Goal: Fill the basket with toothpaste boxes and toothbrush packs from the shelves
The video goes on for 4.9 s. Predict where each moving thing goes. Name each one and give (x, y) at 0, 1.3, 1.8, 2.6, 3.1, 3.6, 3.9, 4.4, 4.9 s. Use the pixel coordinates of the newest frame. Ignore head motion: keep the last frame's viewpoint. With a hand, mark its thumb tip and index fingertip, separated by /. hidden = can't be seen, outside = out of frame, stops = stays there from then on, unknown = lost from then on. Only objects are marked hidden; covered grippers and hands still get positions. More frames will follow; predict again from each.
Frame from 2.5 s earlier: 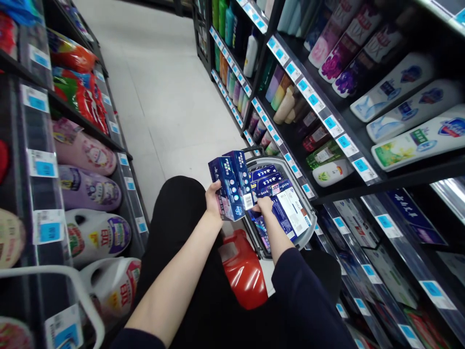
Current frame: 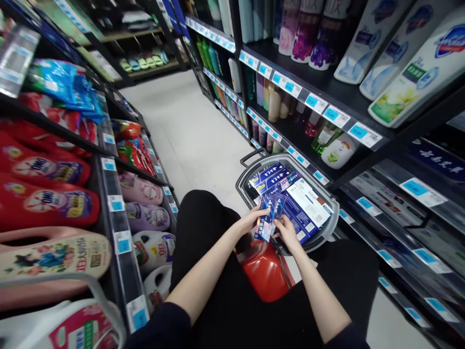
dark blue toothpaste box: (264, 216) (274, 191) stops
dark blue toothpaste box: (275, 214) (300, 206) (300, 203) (278, 233) (271, 223) stops
dark blue toothpaste box: (265, 174) (265, 174) (265, 174) (263, 193) (267, 211) (262, 176) (258, 173) (263, 175) (263, 174)
left hand: (272, 210)/(273, 207) (267, 180)/(266, 181) (266, 185)/(264, 183) (274, 176)/(284, 185) (277, 181)/(293, 197) (274, 168)/(269, 158) (265, 171)/(259, 170) (261, 178)/(259, 176) (264, 178)/(259, 176)
right hand: (274, 220)/(276, 218) (307, 208)/(305, 209) (308, 205)/(305, 206) (281, 221)/(282, 219) (278, 234)/(281, 221) stops

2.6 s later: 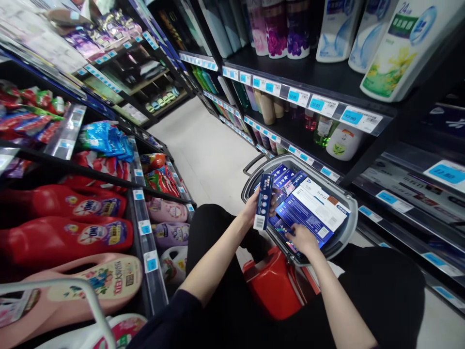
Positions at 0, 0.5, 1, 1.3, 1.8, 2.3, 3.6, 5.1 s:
dark blue toothpaste box: (288, 241) (280, 230) stops
dark blue toothpaste box: (263, 202) (262, 223) (257, 185) (261, 179) (269, 179) (268, 179) hidden (284, 181)
left hand: (263, 186)/(277, 193) (256, 196)/(279, 210) (255, 180)/(254, 169) (264, 177)/(259, 177) (264, 184)/(263, 182) (265, 184)/(261, 182) unknown
right hand: (286, 229)/(288, 227) (287, 242)/(289, 228) (289, 241)/(290, 226) (288, 241)/(290, 226) (288, 240)/(289, 226) (287, 241)/(290, 225) (300, 211)/(296, 212) (302, 203)/(298, 206)

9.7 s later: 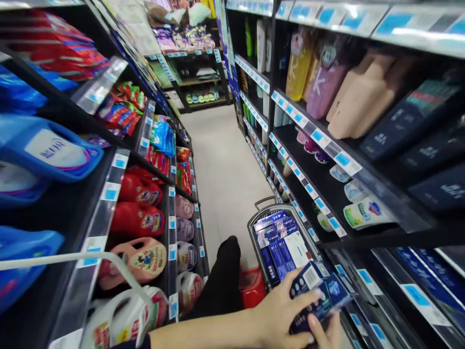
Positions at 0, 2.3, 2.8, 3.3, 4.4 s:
blue and pink toothpaste box: (308, 294) (279, 215) (278, 217) (270, 221) (270, 221)
blue and pink toothpaste box: (327, 301) hidden hidden hidden (268, 261)
left hand: outside/(317, 293) (285, 210)/(284, 210) (281, 215)/(280, 213) (250, 230)/(246, 222) (246, 235)/(241, 225)

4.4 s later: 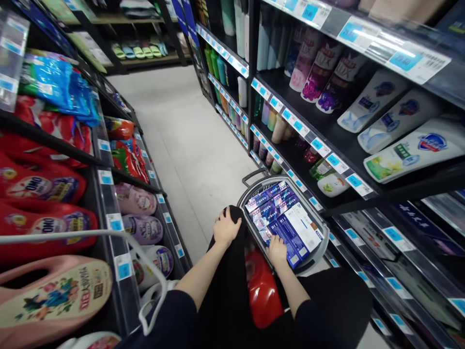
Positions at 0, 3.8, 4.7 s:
blue and pink toothpaste box: (272, 242) (277, 250) hidden
left hand: (239, 218)/(228, 207) (239, 219)/(226, 210) (259, 237)/(263, 230)

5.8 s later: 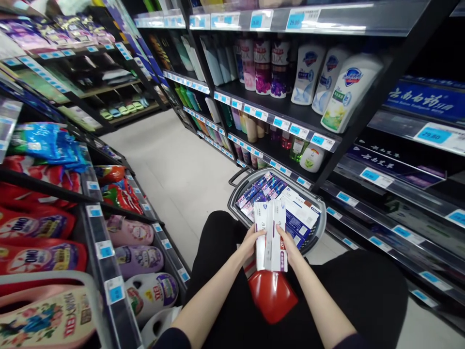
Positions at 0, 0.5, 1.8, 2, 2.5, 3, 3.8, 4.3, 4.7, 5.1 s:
white toothpaste box with purple label: (263, 236) hidden (259, 237) (257, 235) (258, 237) (248, 234) (247, 239) stops
long white toothpaste box: (278, 236) (289, 225) (288, 232) (289, 231) (309, 219) (289, 242) (289, 238) stops
right hand: (276, 226)/(273, 224) (294, 216)/(286, 218) (292, 216)/(275, 229) (294, 216)/(277, 227) (317, 212)/(301, 210) (286, 231)/(275, 246) (300, 226)/(284, 229) (299, 229)/(284, 229) stops

